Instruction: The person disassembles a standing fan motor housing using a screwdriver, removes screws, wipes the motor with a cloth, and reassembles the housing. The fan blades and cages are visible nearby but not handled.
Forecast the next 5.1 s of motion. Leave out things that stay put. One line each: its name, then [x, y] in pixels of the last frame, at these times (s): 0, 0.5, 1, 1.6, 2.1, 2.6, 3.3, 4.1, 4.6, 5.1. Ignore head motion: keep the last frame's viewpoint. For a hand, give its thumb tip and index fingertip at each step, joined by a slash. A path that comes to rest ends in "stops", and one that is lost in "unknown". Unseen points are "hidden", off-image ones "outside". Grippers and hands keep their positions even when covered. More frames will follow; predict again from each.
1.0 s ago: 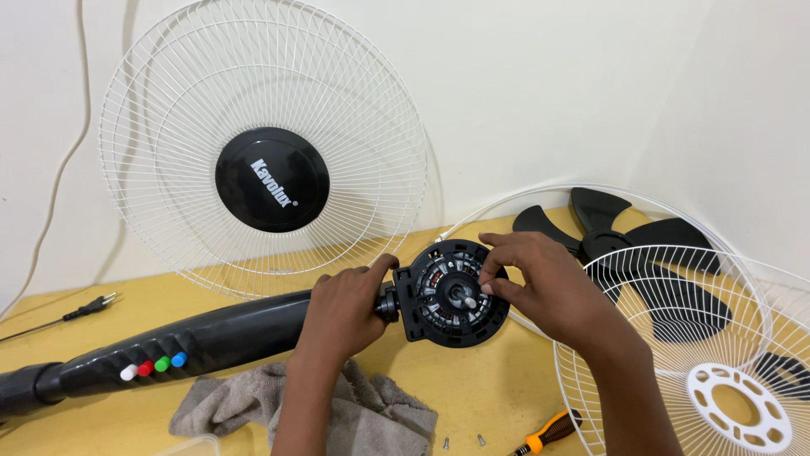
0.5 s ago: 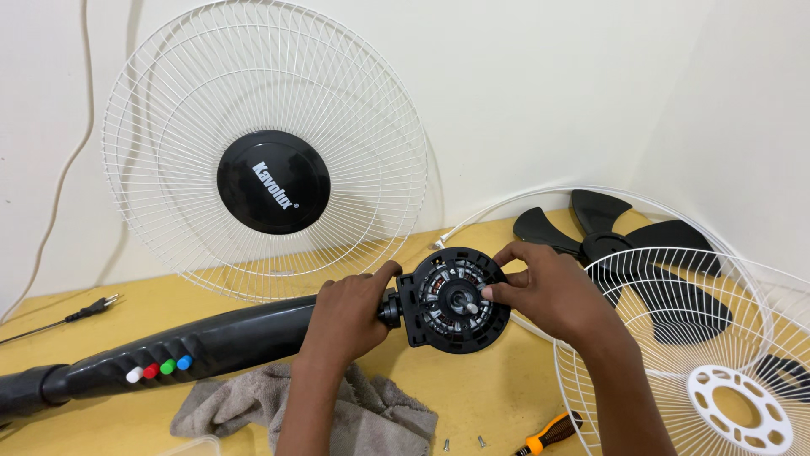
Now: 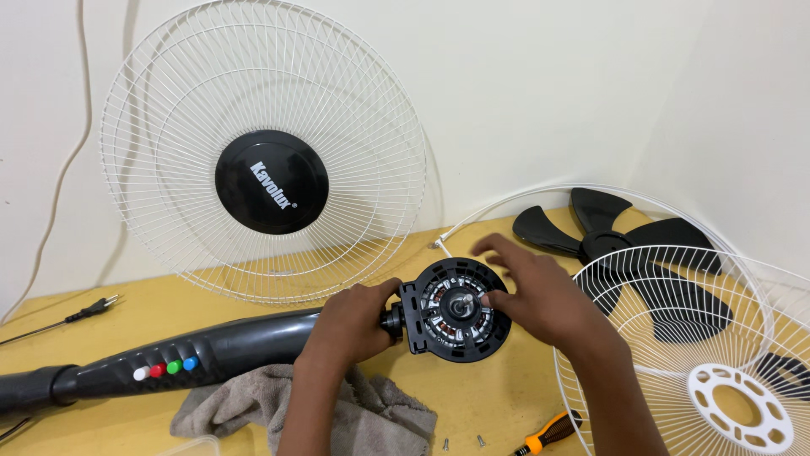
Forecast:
orange and black screwdriver: [544, 436] [544, 436] [544, 436] [541, 446] [504, 423] [514, 294] [519, 293] [514, 303] [516, 239] [539, 268]
white rear fan grille with open hub: [737, 407] [737, 407] [737, 407] [737, 407] [737, 407] [737, 407] [684, 368] [622, 278] [619, 286] [619, 286]
left hand: [387, 330]/[399, 288] [391, 334]/[399, 291] [391, 328]/[396, 298] [398, 326]/[393, 301] [393, 323]/[388, 303] [394, 325]/[393, 296] [394, 325]/[390, 291] [395, 325]/[396, 292] [391, 332]/[392, 303] [391, 331]/[396, 301]
right hand: [477, 299]/[480, 257] [479, 301]/[490, 293] [497, 283]/[488, 279] outside/[531, 416] [500, 432]/[495, 409] [503, 307]/[490, 303] [505, 307]/[523, 302] [502, 322]/[506, 295] [517, 246]/[526, 235] [522, 259]/[550, 254]

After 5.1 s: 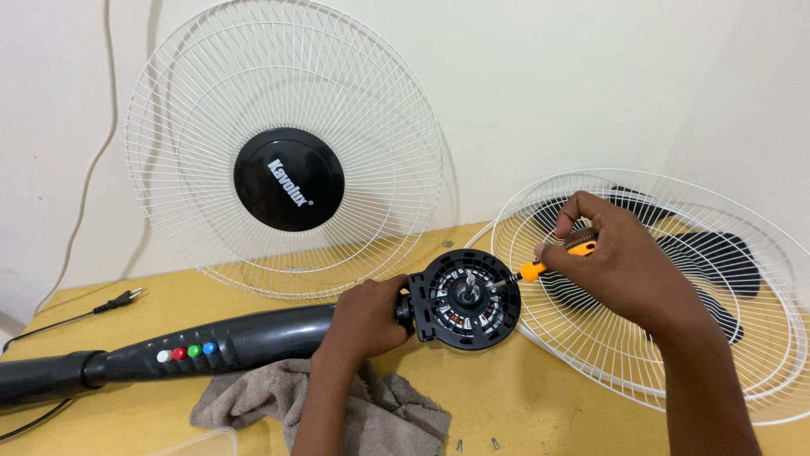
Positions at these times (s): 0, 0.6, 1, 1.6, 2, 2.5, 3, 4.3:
orange and black screwdriver: [551, 260] [518, 247] [511, 250] [508, 249] [495, 243] [494, 249] [494, 252] [501, 254]
right hand: [534, 251]/[562, 246] [495, 249]/[526, 259] [487, 253]/[518, 261] [492, 256]/[522, 262] [474, 257]/[478, 213] [474, 250]/[499, 219] [475, 256]/[501, 236] [504, 247]/[483, 186]

